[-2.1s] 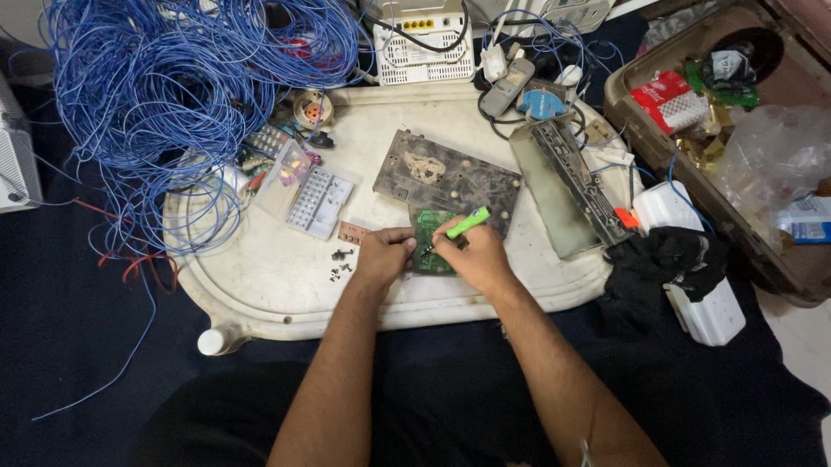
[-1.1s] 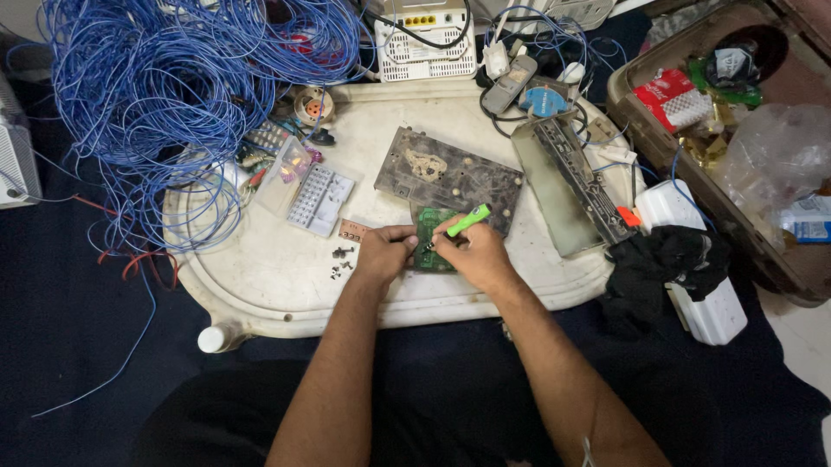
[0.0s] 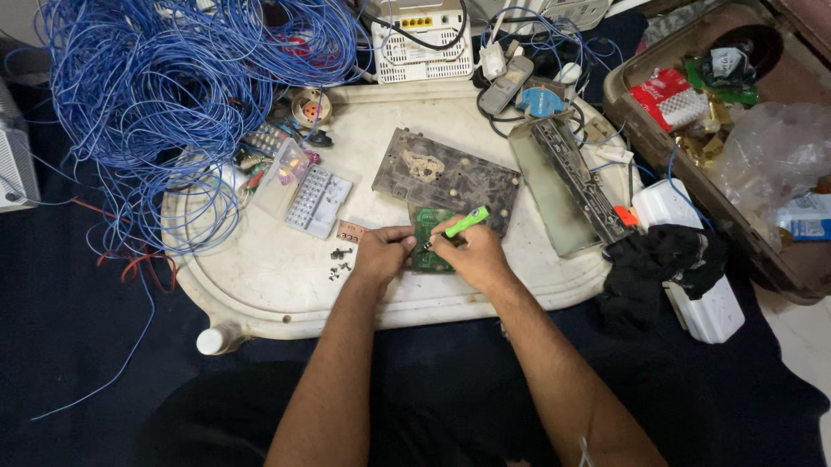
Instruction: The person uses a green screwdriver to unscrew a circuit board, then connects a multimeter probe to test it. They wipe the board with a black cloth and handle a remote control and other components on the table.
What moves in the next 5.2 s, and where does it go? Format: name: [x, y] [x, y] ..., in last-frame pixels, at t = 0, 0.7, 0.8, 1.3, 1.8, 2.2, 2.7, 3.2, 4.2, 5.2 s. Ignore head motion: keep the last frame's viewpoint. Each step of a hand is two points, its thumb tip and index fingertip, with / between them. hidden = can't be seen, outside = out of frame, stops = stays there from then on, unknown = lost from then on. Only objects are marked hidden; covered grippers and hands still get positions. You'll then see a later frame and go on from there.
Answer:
green screwdriver: [460, 227] [461, 226] [461, 226] [460, 228] [458, 227] [457, 229] [460, 227] [471, 216] [470, 213] [542, 204]
right hand: [433, 242]/[435, 234] [435, 243]/[438, 236] [435, 242]/[436, 236] [435, 245]/[437, 238] [432, 244]/[434, 240] [433, 248]/[435, 243] [436, 242]/[438, 238] [444, 223]/[446, 219] [444, 220]/[446, 218] [527, 208]/[522, 211]

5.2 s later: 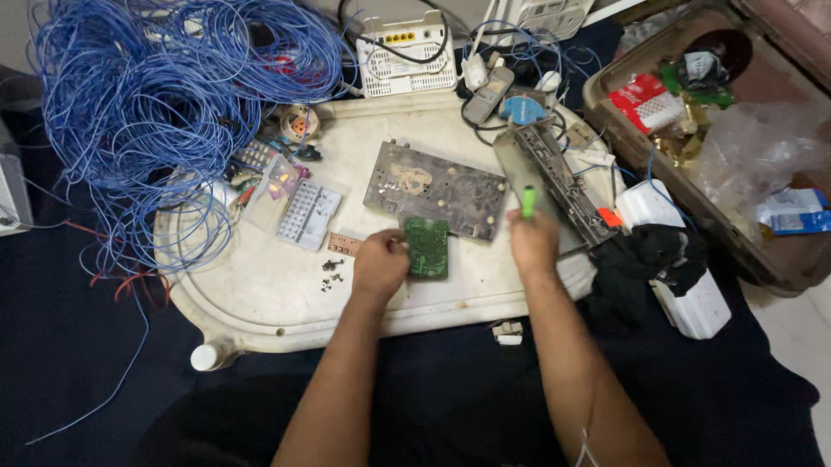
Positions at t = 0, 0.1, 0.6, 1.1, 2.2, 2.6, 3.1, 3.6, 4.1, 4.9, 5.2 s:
green screwdriver: [528, 208] [518, 213] [519, 199] [557, 183] [465, 237] [529, 201] [462, 218] [458, 221] [421, 239] [416, 246] [410, 249]
dusty metal chassis plate: [435, 189] [438, 189] [447, 179] [474, 175] [423, 214] [432, 225] stops
green circuit board: [426, 248] [427, 246] [431, 240] [454, 249] [490, 217] [503, 205] [496, 228] stops
narrow circuit board strip: [345, 245] [345, 245] [353, 243] [371, 229] [479, 171] stops
left hand: [405, 243]/[403, 232] [405, 246]/[393, 224] [410, 249]/[398, 213] [426, 251]/[423, 219] [384, 252]/[374, 225] [390, 259]/[384, 237] [422, 244]/[422, 231] [408, 228]/[406, 225] [396, 221]/[399, 221] [402, 234]/[406, 235] [319, 208]/[321, 207]
right hand: [514, 212]/[510, 215] [509, 215]/[508, 221] [501, 197]/[501, 202] [535, 182]/[537, 176] [456, 243]/[460, 225] [523, 213]/[533, 198] [461, 210]/[439, 219] [460, 214]/[451, 214] [427, 241]/[416, 237] [416, 244]/[412, 263] [440, 231]/[432, 247]

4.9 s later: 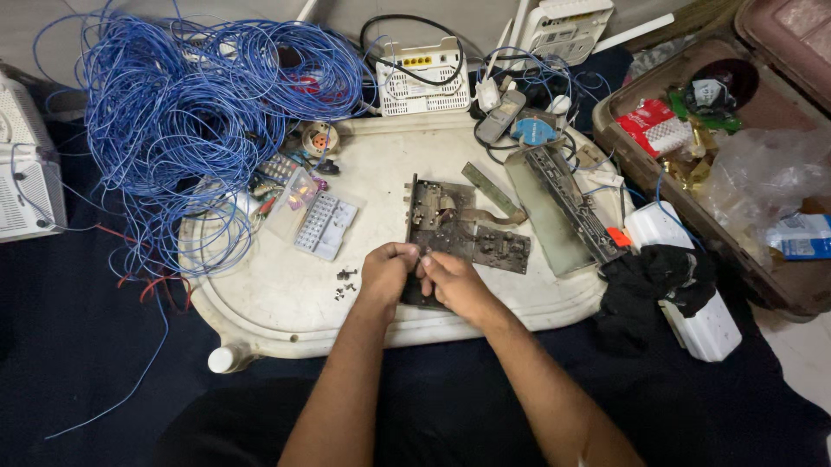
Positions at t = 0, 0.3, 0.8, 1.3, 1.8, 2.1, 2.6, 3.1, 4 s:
green screwdriver: [426, 262] [420, 264] [409, 269] hidden hidden hidden hidden hidden hidden
clear plastic screwdriver bit case: [312, 217] [312, 217] [312, 217] [312, 217] [313, 214] [313, 211] [324, 224] stops
left hand: [412, 251]/[417, 251] [334, 223]/[336, 223] [323, 243]/[318, 235] [319, 231]/[313, 221] [317, 209]/[312, 200] [316, 203]/[319, 193] [337, 224]/[342, 222] [335, 223]/[345, 217] [336, 216]/[341, 216]
right hand: [426, 260]/[422, 278] [449, 248]/[441, 263] [401, 279]/[402, 256] [425, 295]/[424, 283] [421, 276]/[418, 264] [419, 273]/[417, 257] [418, 268]/[412, 246] stops

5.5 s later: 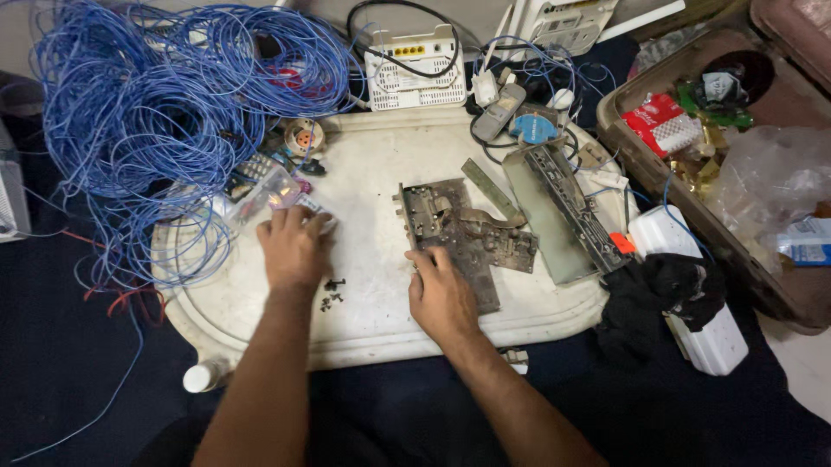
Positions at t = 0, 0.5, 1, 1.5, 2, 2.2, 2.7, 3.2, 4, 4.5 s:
green screwdriver: hidden hidden [473, 290] [466, 281] [464, 274] [473, 294] [474, 295] [470, 294] [493, 292] [493, 290]
dusty metal chassis plate: [448, 245] [441, 253] [454, 269] [446, 261] stops
clear plastic screwdriver bit case: [283, 211] [294, 246] stops
round beige socket with orange centre: [304, 137] [304, 137] [304, 137] [304, 137] [353, 159] [391, 187] [398, 177] stops
black cable with plug: [312, 167] [312, 167] [312, 167] [340, 176] [369, 184] [386, 211] [363, 221] [392, 215] [484, 257] [481, 246]
small plastic bag of colourful parts: hidden hidden hidden hidden hidden hidden hidden [255, 196] [260, 218] [277, 207]
grey keypad with buttons: [255, 169] [255, 169] [255, 169] [255, 169] [255, 169] [255, 169] [255, 169] [255, 169] [266, 175] [271, 170]
left hand: [330, 239]/[328, 218] [418, 299]/[402, 273] [431, 330]/[415, 306] [344, 200]/[314, 166] [360, 191]/[352, 180] [389, 221]/[386, 206] [382, 225]/[363, 202] [407, 225]/[398, 209] [378, 234]/[381, 216] [378, 231]/[381, 220]
right hand: [414, 279]/[410, 255] [458, 253]/[455, 247] [461, 300]/[465, 276] [451, 280]/[456, 265] [450, 273]/[448, 261] [459, 263]/[448, 257] [458, 262]/[449, 259] [453, 260]/[443, 255] [488, 248]/[476, 243] [492, 233]/[474, 235]

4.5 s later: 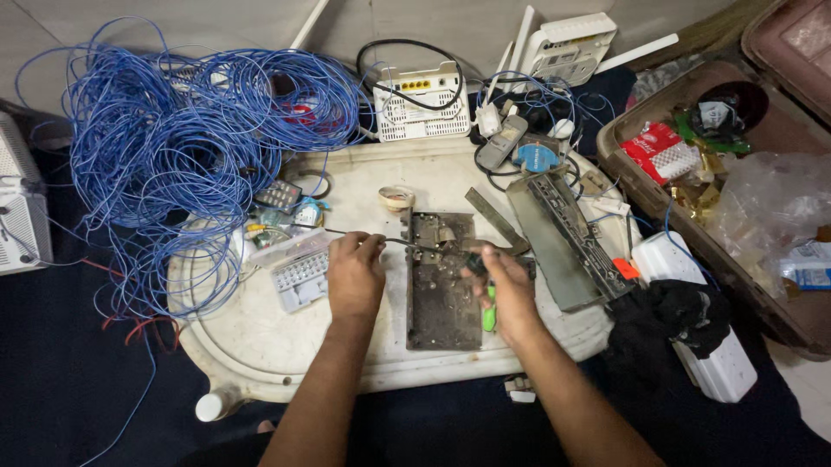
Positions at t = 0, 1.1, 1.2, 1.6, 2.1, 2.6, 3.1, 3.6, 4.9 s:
green screwdriver: [490, 306] [519, 295] [522, 294] [547, 300] [554, 292] [497, 284] [505, 259] [508, 299] [501, 288]
black cable with plug: [476, 263] [543, 269] [553, 270] [583, 283] [564, 267] [498, 254] [482, 267] [475, 263] [477, 245]
small plastic bag of colourful parts: [283, 228] [326, 228] [329, 221] stops
grey keypad with buttons: [278, 195] [298, 171] stops
left hand: [378, 250]/[381, 240] [509, 323]/[539, 292] [469, 279]/[489, 245] [413, 255]/[396, 217] [439, 237]/[436, 233] [483, 272]/[470, 251] [457, 247]/[465, 254] [440, 254]/[399, 231] [466, 259]/[465, 240]
right hand: [487, 251]/[471, 253] [541, 245]/[525, 245] [552, 240]/[536, 241] [577, 251]/[558, 261] [570, 231]/[548, 249] [518, 234]/[499, 233] [487, 253]/[475, 250] [497, 247]/[481, 245] [495, 249]/[482, 236]

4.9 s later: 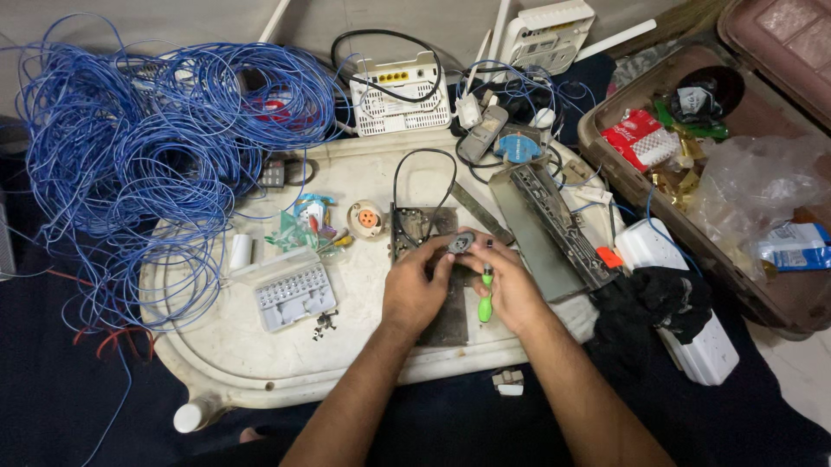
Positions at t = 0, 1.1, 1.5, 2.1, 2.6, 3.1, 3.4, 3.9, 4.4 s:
green screwdriver: [486, 285] [492, 283] [494, 282] [497, 305] [480, 310] [568, 271] [572, 254] [578, 230] [466, 278]
black cable with plug: [460, 244] [468, 246] [469, 247] [459, 263] [451, 257] [594, 224] [677, 221] [604, 210] [604, 210]
left hand: [449, 258]/[448, 238] [460, 270]/[458, 264] [456, 272]/[458, 267] [418, 287]/[418, 265] [439, 288]/[433, 252] [444, 307]/[441, 266] [410, 303]/[383, 271] [395, 296]/[389, 272] [388, 288]/[387, 262]
right hand: [479, 246]/[466, 234] [474, 243]/[469, 231] [476, 245]/[471, 235] [473, 247]/[469, 245] [454, 261]/[445, 261] [570, 209]/[578, 204] [649, 197]/[671, 197] [563, 236]/[585, 215] [456, 281]/[460, 262]

